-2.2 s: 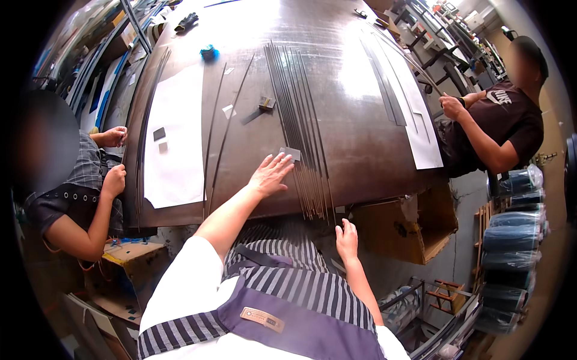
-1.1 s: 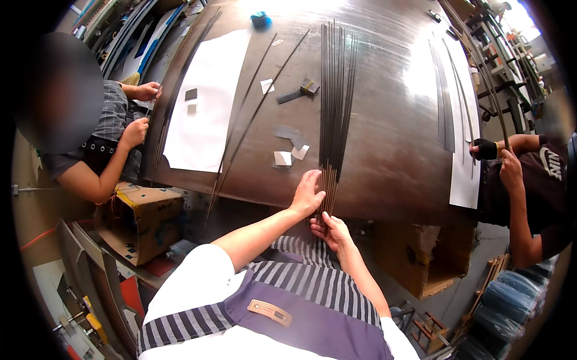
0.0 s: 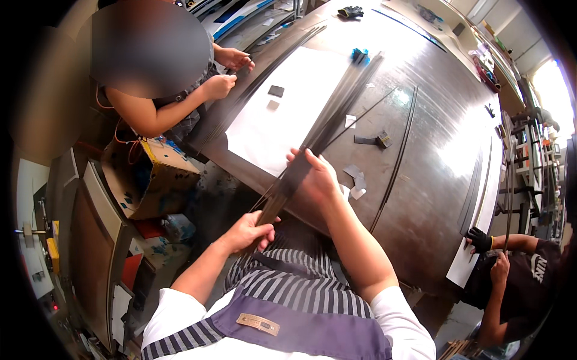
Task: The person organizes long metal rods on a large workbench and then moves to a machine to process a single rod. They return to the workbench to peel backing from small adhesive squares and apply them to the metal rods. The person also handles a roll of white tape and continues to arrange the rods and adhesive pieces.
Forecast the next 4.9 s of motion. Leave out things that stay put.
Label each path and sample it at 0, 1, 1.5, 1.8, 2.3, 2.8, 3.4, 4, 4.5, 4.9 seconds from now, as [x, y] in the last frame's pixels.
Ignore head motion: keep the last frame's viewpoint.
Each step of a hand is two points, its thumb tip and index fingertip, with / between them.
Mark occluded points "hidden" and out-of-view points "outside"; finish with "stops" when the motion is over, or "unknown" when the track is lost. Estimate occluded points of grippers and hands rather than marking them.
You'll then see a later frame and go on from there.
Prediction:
bundle of long metal rods: [317, 139] [282, 123] [284, 130] stops
pair of thin metal rods: [399, 157] [389, 181] [392, 169] [388, 170] [388, 169] [367, 145] [345, 133] stops
left hand: [274, 225]/[279, 220] [238, 190]/[235, 179] [349, 248]/[350, 241] [357, 239]/[355, 230] [357, 242]/[356, 234] [333, 199]/[334, 203] [284, 204]/[292, 192] [324, 204]/[329, 185] [320, 205]/[325, 184] [317, 205]/[323, 183]
right hand: [312, 150]/[303, 149] [348, 255]/[365, 252] [367, 241]/[371, 242] [358, 247]/[363, 248] [357, 252]/[362, 254] [328, 252]/[333, 241] [329, 264]/[335, 257] [412, 244]/[422, 244] [398, 246]/[411, 247] [397, 247]/[410, 247]

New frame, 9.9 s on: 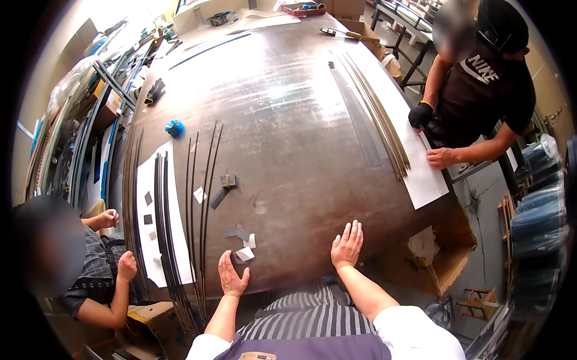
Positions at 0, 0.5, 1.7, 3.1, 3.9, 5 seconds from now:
long dark gray sheet strip: [358, 115] [358, 115] [356, 116] [338, 159] [357, 110] [353, 109]
right hand: [339, 236]/[350, 224] [338, 237]/[350, 224] [363, 157]/[377, 154] [369, 211]/[371, 204] [371, 147]/[383, 137] [331, 242]/[332, 226]

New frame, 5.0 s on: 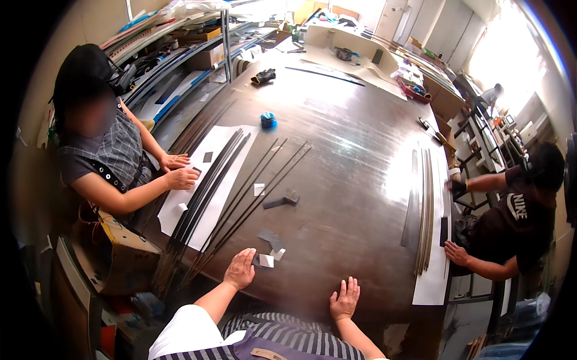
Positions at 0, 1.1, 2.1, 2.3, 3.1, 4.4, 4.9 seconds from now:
small gray patch: [268, 236] [268, 236] [268, 236] [268, 236] [268, 236] [277, 238] [292, 226]
left hand: [252, 268]/[253, 250] [248, 275]/[249, 257] [242, 281]/[245, 260] [244, 278]/[248, 259] [254, 267]/[256, 250] [277, 257]/[272, 238] [303, 250]/[308, 236]
right hand: [335, 294]/[344, 282] [343, 287]/[351, 277] [343, 289]/[350, 280] [344, 287]/[350, 277] [347, 281]/[354, 272] [343, 286]/[352, 274] [343, 286]/[352, 274]

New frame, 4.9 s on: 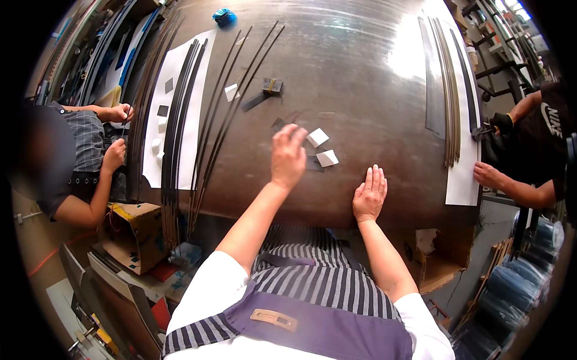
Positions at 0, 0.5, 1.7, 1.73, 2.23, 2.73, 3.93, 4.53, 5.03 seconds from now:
small square with white backing: [327, 158] [298, 151] hidden hidden hidden hidden hidden hidden hidden
left hand: [303, 151]/[304, 132] [298, 164]/[302, 151] [251, 152]/[252, 141] [254, 153]/[255, 142] [321, 302]/[331, 304] [315, 285]/[321, 278] [300, 345]/[302, 339] [287, 340]/[288, 333] [275, 327]/[274, 321]
right hand: [363, 185]/[371, 169] [359, 185]/[368, 169] [313, 306]/[315, 303] [310, 310]/[313, 307] [296, 339]/[300, 335] [293, 359]/[297, 358] outside outside outside

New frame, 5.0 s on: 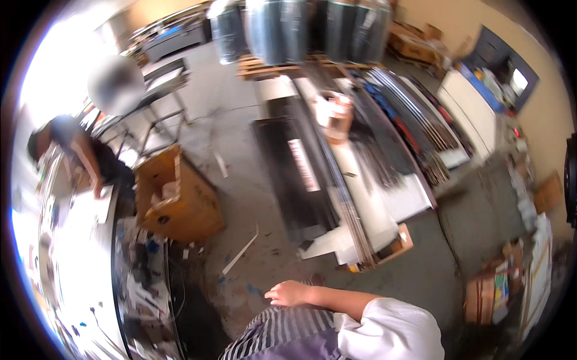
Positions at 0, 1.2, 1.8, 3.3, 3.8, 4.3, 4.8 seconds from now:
metal rod with black strip attached: [75, 203] [75, 203] [75, 203] [106, 345] hidden hidden hidden
short narrow gray strip: hidden [178, 282] [139, 305] hidden hidden hidden hidden
left hand: [241, 336]/[239, 334] outside [162, 350]/[162, 349] outside unknown
right hand: [273, 303]/[269, 297] [180, 279]/[180, 274] [138, 305]/[139, 305] [160, 337]/[161, 338] outside outside outside

